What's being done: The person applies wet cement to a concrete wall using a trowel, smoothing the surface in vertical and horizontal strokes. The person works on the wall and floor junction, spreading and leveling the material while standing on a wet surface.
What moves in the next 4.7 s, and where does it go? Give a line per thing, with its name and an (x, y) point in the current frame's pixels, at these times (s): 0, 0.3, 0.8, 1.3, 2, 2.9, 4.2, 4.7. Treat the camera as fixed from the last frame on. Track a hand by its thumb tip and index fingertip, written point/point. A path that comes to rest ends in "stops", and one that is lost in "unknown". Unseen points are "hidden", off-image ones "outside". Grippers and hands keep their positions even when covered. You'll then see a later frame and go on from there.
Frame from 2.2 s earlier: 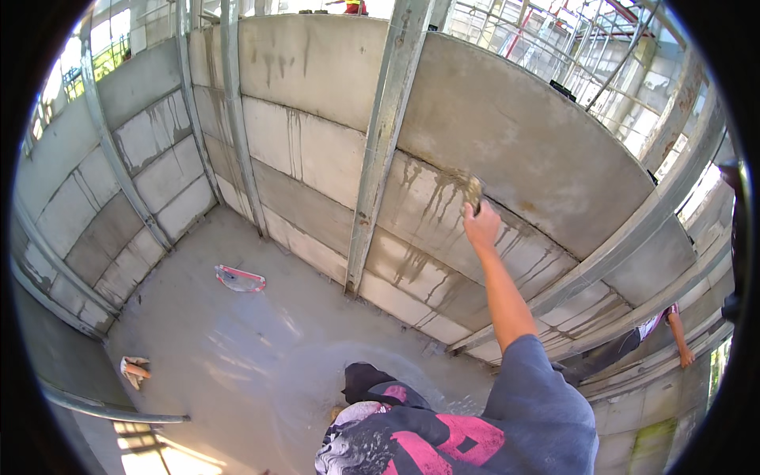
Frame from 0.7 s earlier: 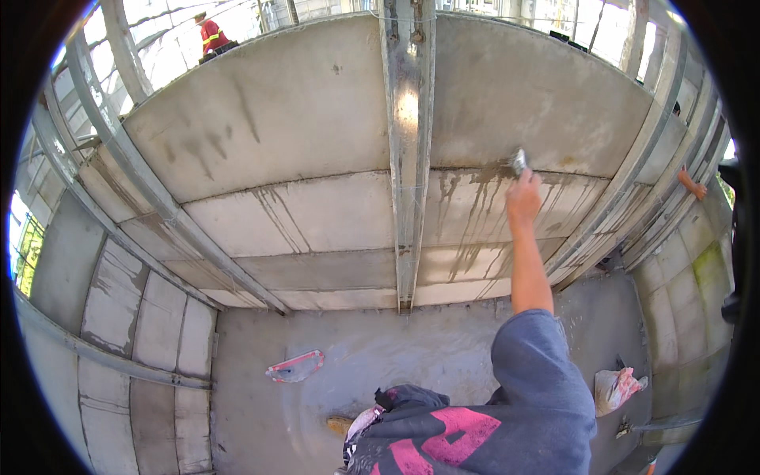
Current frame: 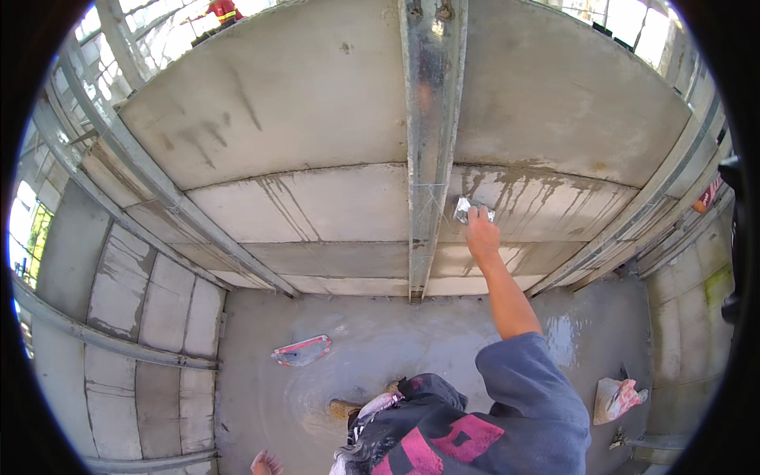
small cement-stained brush: (468, 210) (535, 183) (364, 292) (313, 135) (266, 264) (235, 297) (101, 166) (84, 140)
left hand: (260, 453)/(262, 450) (287, 470)/(291, 468) (303, 465)/(309, 458) outside outside/(298, 473) (105, 368)/(105, 367) (63, 321)/(55, 327) (62, 321)/(54, 326)
right hand: (474, 222)/(473, 214) (532, 196)/(539, 192) (369, 297)/(375, 289) (315, 153)/(319, 137) (268, 270)/(271, 258) (230, 293)/(240, 294) (104, 165)/(104, 158) (86, 142)/(88, 133)

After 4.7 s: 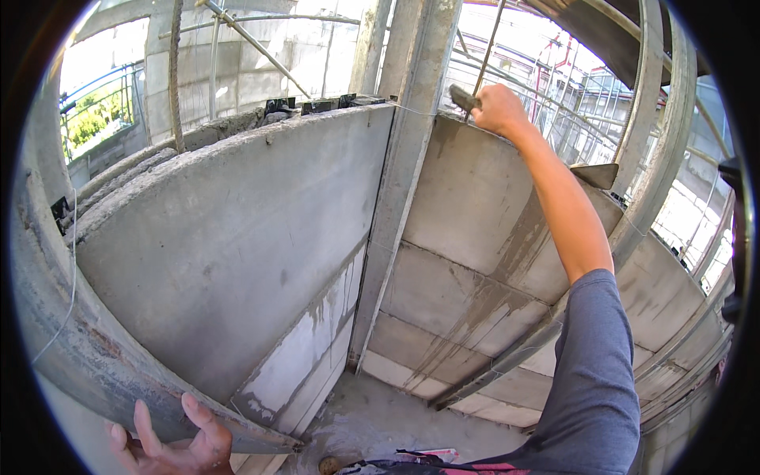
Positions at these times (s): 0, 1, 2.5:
small cement-stained brush: (464, 100) (454, 115) (461, 110)
right hand: (477, 111)/(486, 106) (464, 118)/(470, 110) (464, 106)/(473, 106)

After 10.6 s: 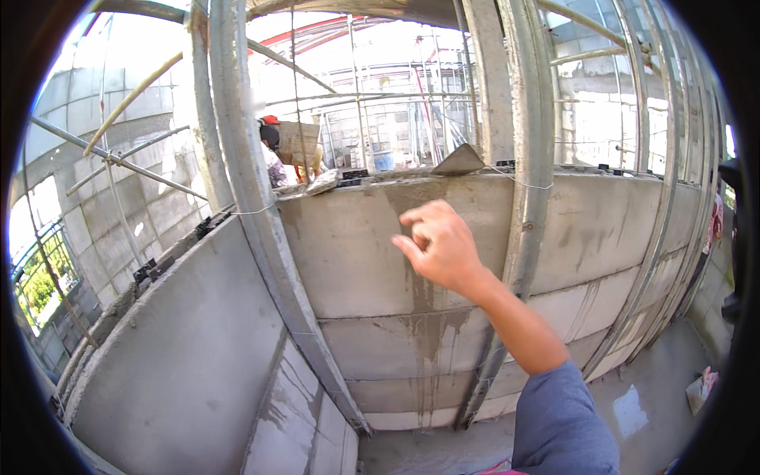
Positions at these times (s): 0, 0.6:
left hand: outside (436, 164)/(420, 151)
right hand: (404, 241)/(422, 249) (516, 436)/(515, 435)

